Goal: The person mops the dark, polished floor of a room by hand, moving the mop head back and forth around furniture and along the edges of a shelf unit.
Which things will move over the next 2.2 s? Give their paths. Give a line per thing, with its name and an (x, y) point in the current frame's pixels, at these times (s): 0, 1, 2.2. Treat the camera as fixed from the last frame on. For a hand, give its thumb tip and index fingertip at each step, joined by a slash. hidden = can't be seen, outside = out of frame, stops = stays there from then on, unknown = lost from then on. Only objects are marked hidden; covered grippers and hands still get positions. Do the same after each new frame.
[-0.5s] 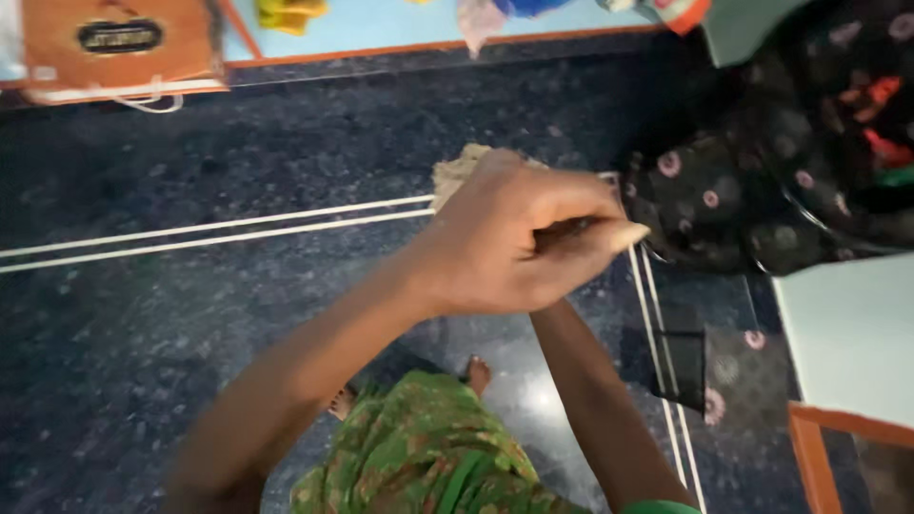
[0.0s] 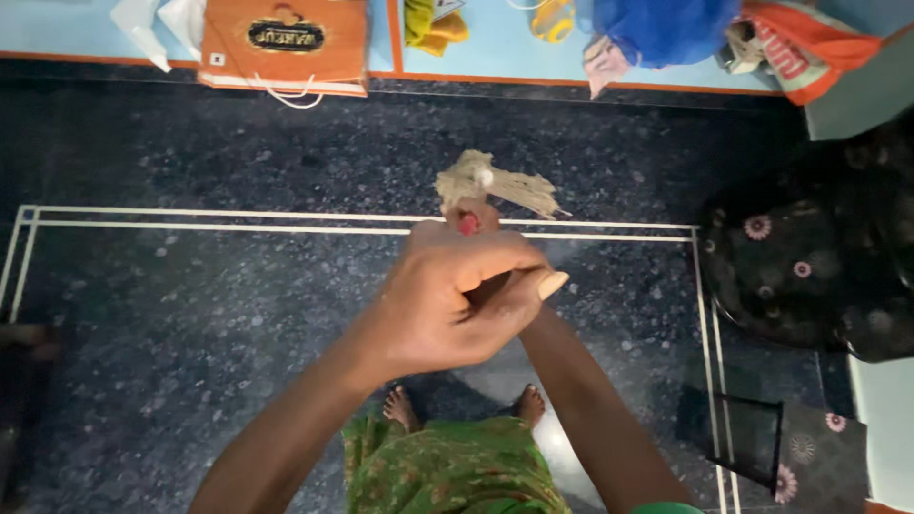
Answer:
string mop with red handle: (481, 184) (423, 184) (707, 266)
left hand: (553, 287)/(538, 286) (403, 261)/(420, 249) (735, 292)/(740, 299)
right hand: (461, 207)/(467, 223) (386, 235)/(399, 232) (618, 295)/(637, 287)

